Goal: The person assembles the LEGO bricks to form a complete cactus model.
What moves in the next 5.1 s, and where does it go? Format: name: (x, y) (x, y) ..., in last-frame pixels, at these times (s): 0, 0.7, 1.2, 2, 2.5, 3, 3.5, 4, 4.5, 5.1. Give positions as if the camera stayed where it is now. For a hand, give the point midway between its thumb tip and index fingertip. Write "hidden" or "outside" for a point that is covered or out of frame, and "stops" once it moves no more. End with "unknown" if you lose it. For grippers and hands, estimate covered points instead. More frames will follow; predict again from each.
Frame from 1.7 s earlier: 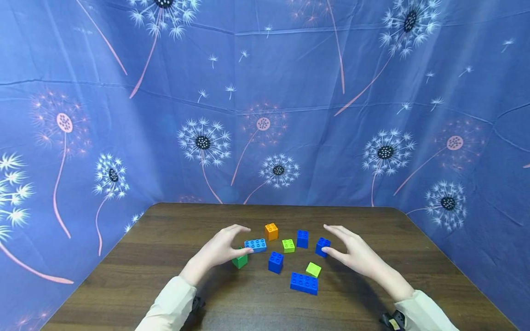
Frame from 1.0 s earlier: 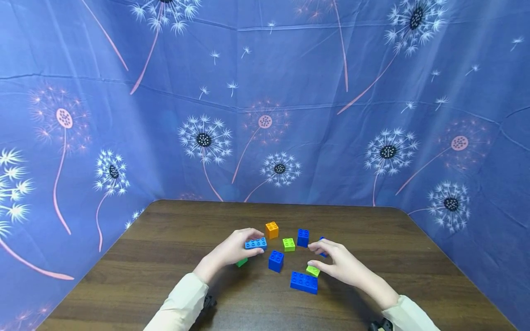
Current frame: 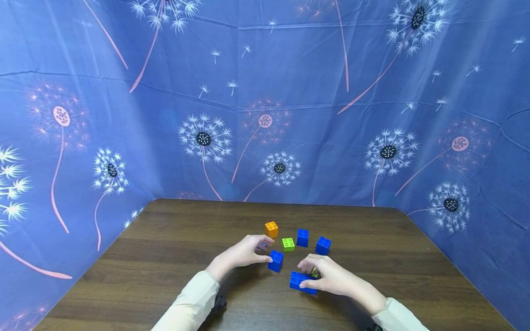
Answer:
dark blue square brick: (276, 261) (275, 264) (276, 264) (278, 267) (280, 270) (281, 273) (282, 275) (284, 278) stops
dark blue long brick: (303, 282) (303, 283) (304, 283) (308, 272) (309, 266) (304, 263) (299, 264) (295, 266) (292, 267) (291, 268)
left hand: (278, 254) (279, 263) (278, 265) (280, 267) (282, 271) (282, 275) stops
right hand: (305, 280) (305, 287) (306, 287) (310, 276) (311, 270) (306, 265) (300, 267) (296, 267) (293, 269) (291, 271)

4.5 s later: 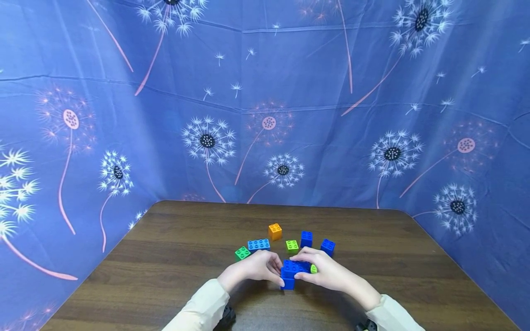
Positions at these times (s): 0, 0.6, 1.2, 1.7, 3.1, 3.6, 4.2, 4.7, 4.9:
left hand: (288, 279) (287, 280) (287, 280) (287, 281) (287, 280) (288, 279) (288, 266) (291, 257) (292, 254)

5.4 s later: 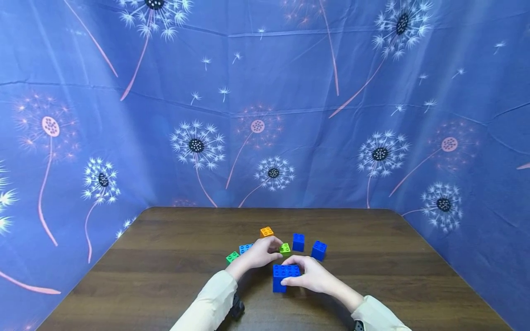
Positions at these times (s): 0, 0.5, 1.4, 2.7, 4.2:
lime green square brick: (284, 249) (285, 250) (277, 255) (277, 258) (272, 252)

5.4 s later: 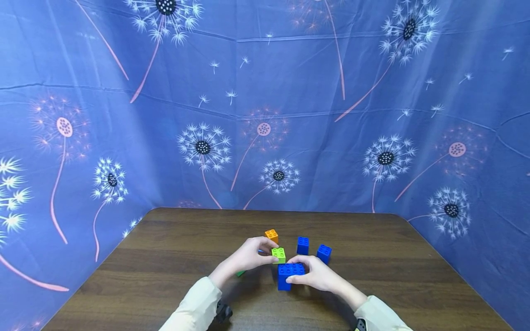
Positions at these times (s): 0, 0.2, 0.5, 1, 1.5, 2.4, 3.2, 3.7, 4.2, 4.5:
lime green square brick: (278, 255) (281, 257) (282, 259) (284, 262) stops
left hand: (283, 257) (285, 258) (287, 261) (289, 264) (290, 267) stops

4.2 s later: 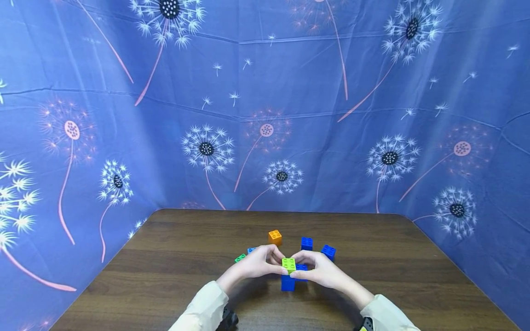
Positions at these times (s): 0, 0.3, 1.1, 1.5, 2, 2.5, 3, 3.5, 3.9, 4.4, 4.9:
light blue long brick: (250, 250) (250, 250) (250, 250) (250, 250) (250, 250) (250, 250) (250, 250) (250, 250) (273, 247) stops
left hand: (290, 269) (290, 269) (289, 269) (288, 268) (281, 254) (275, 248) (272, 246) (269, 250) (266, 253) stops

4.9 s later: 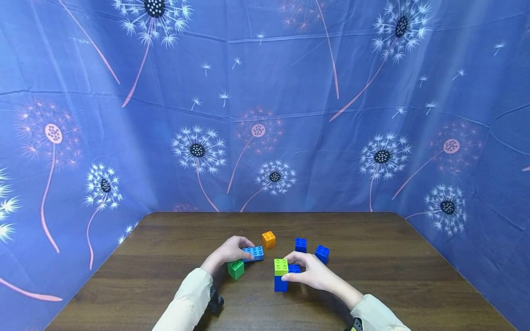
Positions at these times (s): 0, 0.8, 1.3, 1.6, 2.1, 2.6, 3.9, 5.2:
light blue long brick: (253, 254) (254, 248) (255, 246) (256, 248) (257, 250) (258, 250) (269, 259) (270, 260)
left hand: (258, 255) (261, 250) (263, 247) (264, 248) (265, 249) (266, 250) (277, 258) (279, 260)

